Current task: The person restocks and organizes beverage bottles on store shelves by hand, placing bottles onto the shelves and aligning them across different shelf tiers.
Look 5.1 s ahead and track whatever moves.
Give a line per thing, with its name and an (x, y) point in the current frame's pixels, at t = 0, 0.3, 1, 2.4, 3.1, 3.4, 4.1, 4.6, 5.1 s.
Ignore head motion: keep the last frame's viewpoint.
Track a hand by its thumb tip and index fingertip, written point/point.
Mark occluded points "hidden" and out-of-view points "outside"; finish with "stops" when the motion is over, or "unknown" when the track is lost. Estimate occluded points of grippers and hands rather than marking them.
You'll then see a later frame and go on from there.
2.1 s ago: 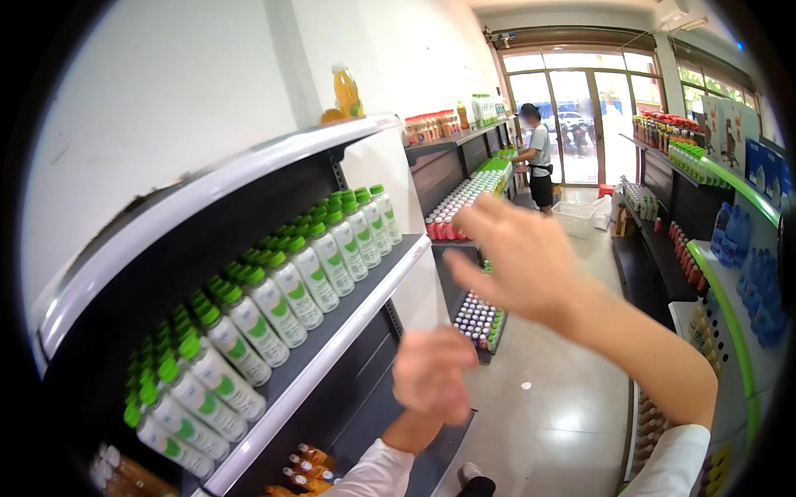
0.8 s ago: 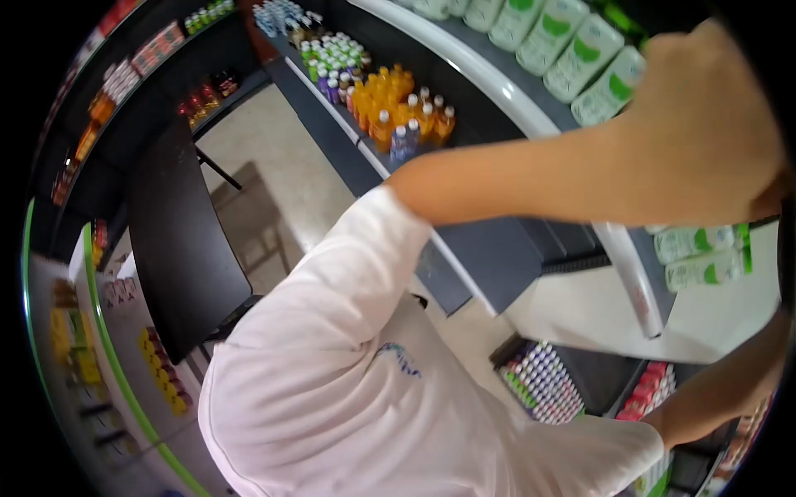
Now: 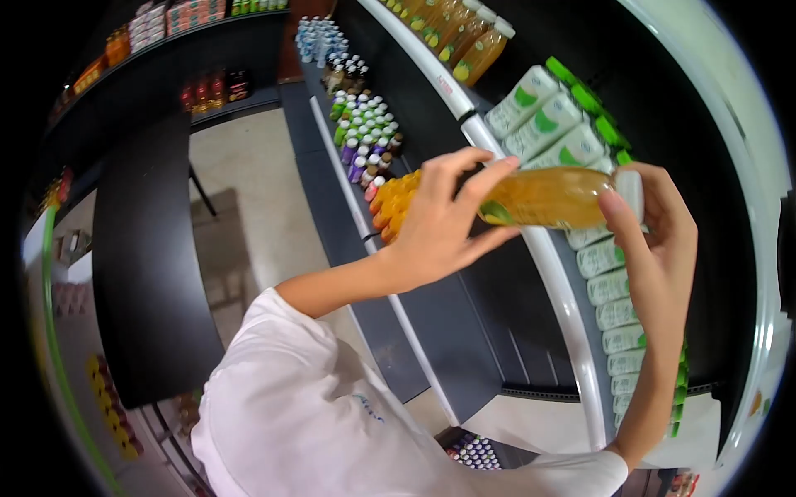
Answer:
amber juice bottle with white cap: (556, 199) (507, 54) (511, 67) hidden hidden hidden hidden hidden hidden
left hand: (503, 222)/(512, 160) (467, 102)/(475, 48) (497, 98)/(502, 75) (513, 184)/(537, 180) (594, 459)/(616, 452) (626, 452)/(647, 435) (602, 476)/(625, 446) outside/(582, 479) (557, 493)/(584, 478)
right hand: (603, 189)/(617, 180) (517, 18)/(541, 28) (524, 45)/(538, 47) (540, 62)/(568, 75) unknown

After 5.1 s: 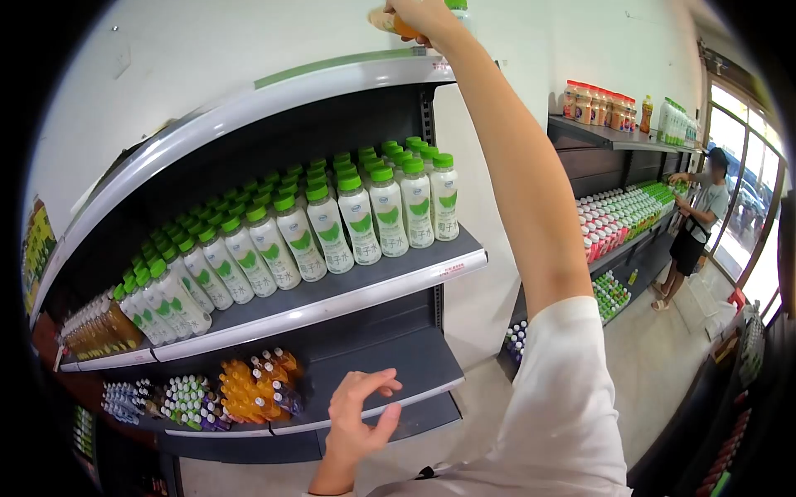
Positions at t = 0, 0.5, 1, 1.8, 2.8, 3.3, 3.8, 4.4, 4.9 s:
amber juice bottle with white cap: (398, 24) (239, 264) (192, 423) (119, 328) (139, 305) (140, 306) (129, 309) (129, 309) hidden
left hand: (399, 399)/(383, 367) (254, 346)/(237, 300) (196, 434)/(171, 417) (123, 337)/(107, 320) (173, 419)/(173, 410) (200, 490)/(204, 493) (214, 450)/(217, 452) (242, 450)/(241, 451) (332, 467)/(336, 466)
right hand: (389, 10)/(401, 32) (274, 324)/(260, 232) (216, 438)/(191, 411) (127, 329)/(124, 310) (149, 323)/(159, 308) (151, 322)/(159, 308) (153, 355)/(145, 333) outside outside

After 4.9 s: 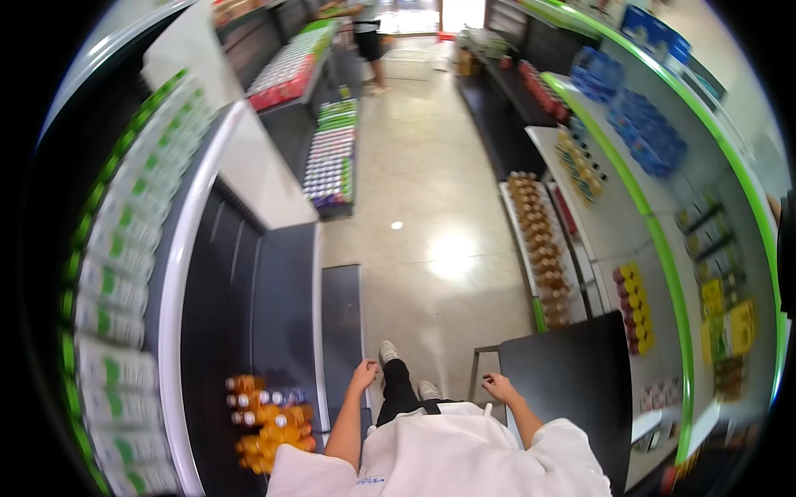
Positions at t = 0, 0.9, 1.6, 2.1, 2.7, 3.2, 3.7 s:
left hand: (374, 362)/(374, 360) (348, 306)/(347, 308) (428, 230)/(425, 233) (465, 223)/(463, 225) (495, 199)/(492, 201) (494, 193)/(491, 196) (520, 197)/(516, 199)
right hand: (482, 381)/(484, 373) (470, 354)/(479, 358) (500, 352)/(495, 387) (494, 351)/(492, 383) (603, 243)/(622, 250) (646, 175)/(649, 178) (646, 179)/(646, 182)

